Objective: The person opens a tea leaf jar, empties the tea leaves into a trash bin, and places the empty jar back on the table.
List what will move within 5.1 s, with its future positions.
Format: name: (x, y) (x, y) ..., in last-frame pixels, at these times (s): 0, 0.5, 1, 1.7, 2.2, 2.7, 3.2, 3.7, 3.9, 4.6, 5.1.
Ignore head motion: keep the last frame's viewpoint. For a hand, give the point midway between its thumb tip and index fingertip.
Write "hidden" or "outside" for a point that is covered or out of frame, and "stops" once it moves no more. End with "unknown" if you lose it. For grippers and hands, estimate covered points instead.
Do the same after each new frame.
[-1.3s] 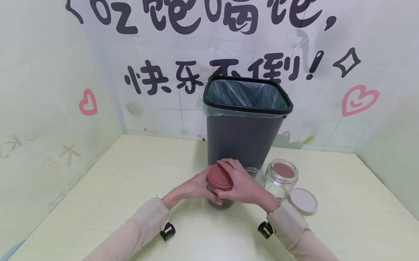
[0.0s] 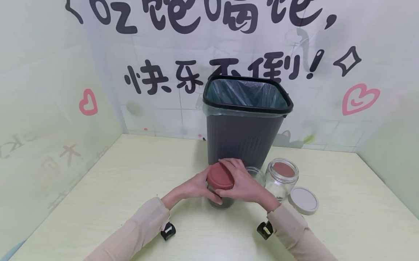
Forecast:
clear glass tea jar: (221, 195) (221, 195) (221, 194) (221, 195) (221, 193) (223, 187) (223, 187) (223, 188) (223, 188) (193, 163) (174, 114)
red jar lid: (221, 176) (221, 175) (222, 175) (221, 175) (222, 174) (253, 180) (274, 211) (269, 211) stops
left hand: (217, 183) (218, 182) (219, 183) (219, 182) (219, 182) (218, 184) (217, 186) (217, 187) (217, 187) (188, 162) (169, 114)
right hand: (212, 175) (213, 174) (213, 175) (213, 173) (213, 172) (240, 180) (264, 212) (259, 215) (259, 215) (276, 166) (286, 110)

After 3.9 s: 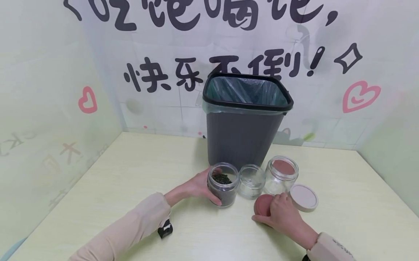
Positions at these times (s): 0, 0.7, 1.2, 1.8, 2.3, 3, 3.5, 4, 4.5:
clear glass tea jar: (223, 186) (193, 162) (173, 112) (182, 80) (204, 63) (214, 64) (219, 65) (223, 65) (226, 65)
left hand: (217, 185) (188, 161) (169, 112) (174, 83) (194, 65) (208, 60) (216, 61) (222, 62) (229, 63)
right hand: (259, 212) (276, 164) (287, 108) (277, 97) (270, 96) (273, 99) stops

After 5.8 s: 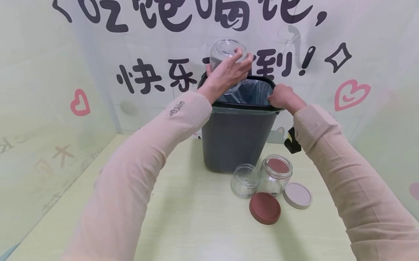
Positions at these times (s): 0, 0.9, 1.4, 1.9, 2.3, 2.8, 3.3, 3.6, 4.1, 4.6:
clear glass tea jar: (228, 65) (226, 75) (230, 74) (235, 68) (231, 70) (226, 67) (209, 60) (195, 56) (168, 85) (173, 135)
left hand: (221, 66) (225, 69) (224, 76) (227, 68) (227, 70) (222, 60) (200, 62) (188, 60) (164, 86) (168, 136)

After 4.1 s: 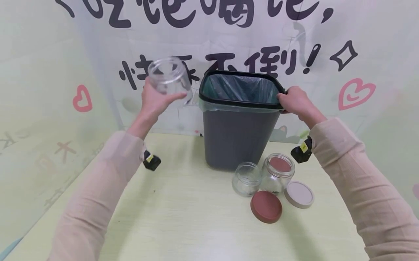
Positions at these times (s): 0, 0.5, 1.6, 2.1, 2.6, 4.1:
clear glass tea jar: (171, 82) (175, 132) (210, 176) (215, 176) (221, 174) (221, 173)
left hand: (167, 83) (170, 133) (203, 174) (208, 176) (211, 176) unknown

